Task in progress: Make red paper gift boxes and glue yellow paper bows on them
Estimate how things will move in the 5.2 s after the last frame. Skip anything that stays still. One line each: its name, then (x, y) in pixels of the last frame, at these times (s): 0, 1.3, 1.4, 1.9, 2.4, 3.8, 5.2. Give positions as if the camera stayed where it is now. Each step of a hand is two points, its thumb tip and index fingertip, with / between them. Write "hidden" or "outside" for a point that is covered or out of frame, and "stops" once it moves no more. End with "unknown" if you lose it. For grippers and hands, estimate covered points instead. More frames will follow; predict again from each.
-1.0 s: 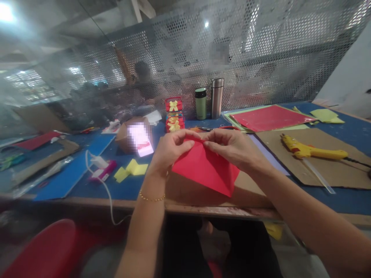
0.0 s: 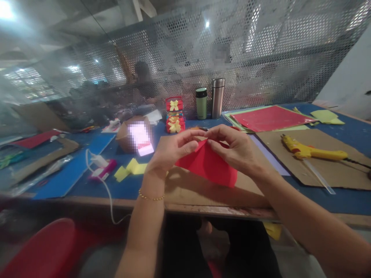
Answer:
creased red paper sheet: (208, 162) (211, 172) (211, 170) (209, 168) (211, 161) (211, 146) (211, 163)
left hand: (199, 145)/(205, 136) (200, 149)/(201, 149) (199, 149)/(200, 148) (200, 146)/(197, 146) (194, 140)/(192, 141) (190, 136)/(189, 132) unknown
right hand: (207, 141)/(206, 140) (203, 147)/(205, 152) (204, 146)/(201, 148) (206, 145)/(205, 151) (215, 147)/(225, 153) (228, 131)/(226, 131) (212, 145)/(214, 154)

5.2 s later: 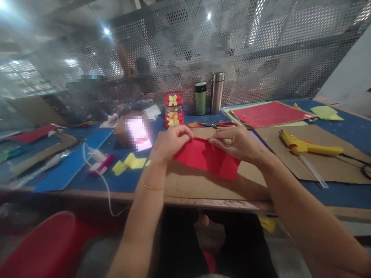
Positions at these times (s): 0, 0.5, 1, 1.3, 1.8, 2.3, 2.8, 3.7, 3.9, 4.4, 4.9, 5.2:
creased red paper sheet: (207, 158) (215, 168) (215, 170) (215, 170) (216, 167) (216, 168) (216, 168) (216, 167) (215, 165) (216, 166) (216, 164) (215, 169)
right hand: (209, 139)/(211, 149) (205, 145)/(216, 154) (205, 148)/(214, 156) (205, 147)/(215, 155) (208, 145)/(220, 152) (206, 146)/(213, 152) (209, 146)/(212, 152) (206, 145)/(211, 149) (205, 143)/(214, 149) (209, 143)/(214, 147) (209, 143)/(211, 146) (205, 149)/(207, 151)

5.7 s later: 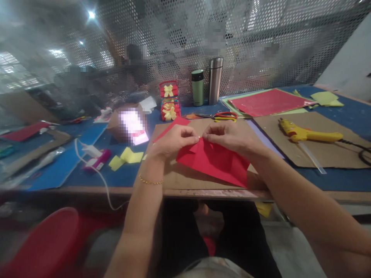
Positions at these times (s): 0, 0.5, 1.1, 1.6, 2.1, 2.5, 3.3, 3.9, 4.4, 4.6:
creased red paper sheet: (213, 161) (213, 165) (213, 165) (214, 165) (216, 166) (217, 167) (218, 165) (218, 163) (223, 163) (223, 163)

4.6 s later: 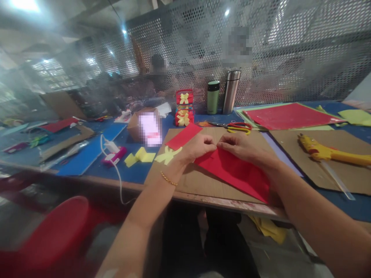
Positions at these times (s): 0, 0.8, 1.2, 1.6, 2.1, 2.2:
right hand: (218, 145)/(223, 150) (220, 146)/(224, 150) (219, 143)/(227, 149) (218, 148)/(224, 150) (219, 143)/(231, 149) (218, 146)/(229, 151)

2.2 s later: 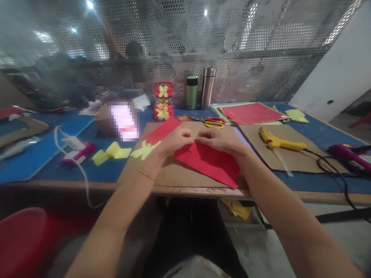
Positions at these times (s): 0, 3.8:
creased red paper sheet: (208, 161) (201, 129)
left hand: (195, 143)/(192, 145) (183, 124)/(180, 124)
right hand: (196, 139)/(206, 144) (214, 121)/(216, 124)

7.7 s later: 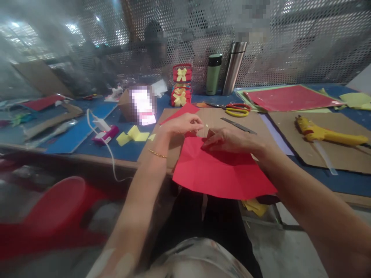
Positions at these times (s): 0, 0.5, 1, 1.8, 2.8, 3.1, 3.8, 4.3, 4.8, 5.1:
creased red paper sheet: (219, 170) (220, 169) (222, 172) (223, 173) (232, 175) (232, 174) (229, 171) (229, 174) (225, 169) (223, 166)
left hand: (203, 131)/(203, 129) (183, 144)/(182, 137) (181, 168)/(192, 163) (182, 170)/(188, 160) (199, 165)/(209, 150) (200, 159)/(203, 156) (202, 153)/(202, 151) (212, 144)/(199, 151) (205, 142)/(200, 150) (204, 139)/(197, 146)
right hand: (208, 149)/(203, 152) (206, 149)/(199, 153) (206, 151)/(199, 156) (205, 162)/(201, 169) (211, 150)/(215, 157) (213, 148)/(218, 154) (210, 149)/(217, 153) (207, 149)/(215, 150) (210, 145)/(212, 148) (295, 120)/(278, 122)

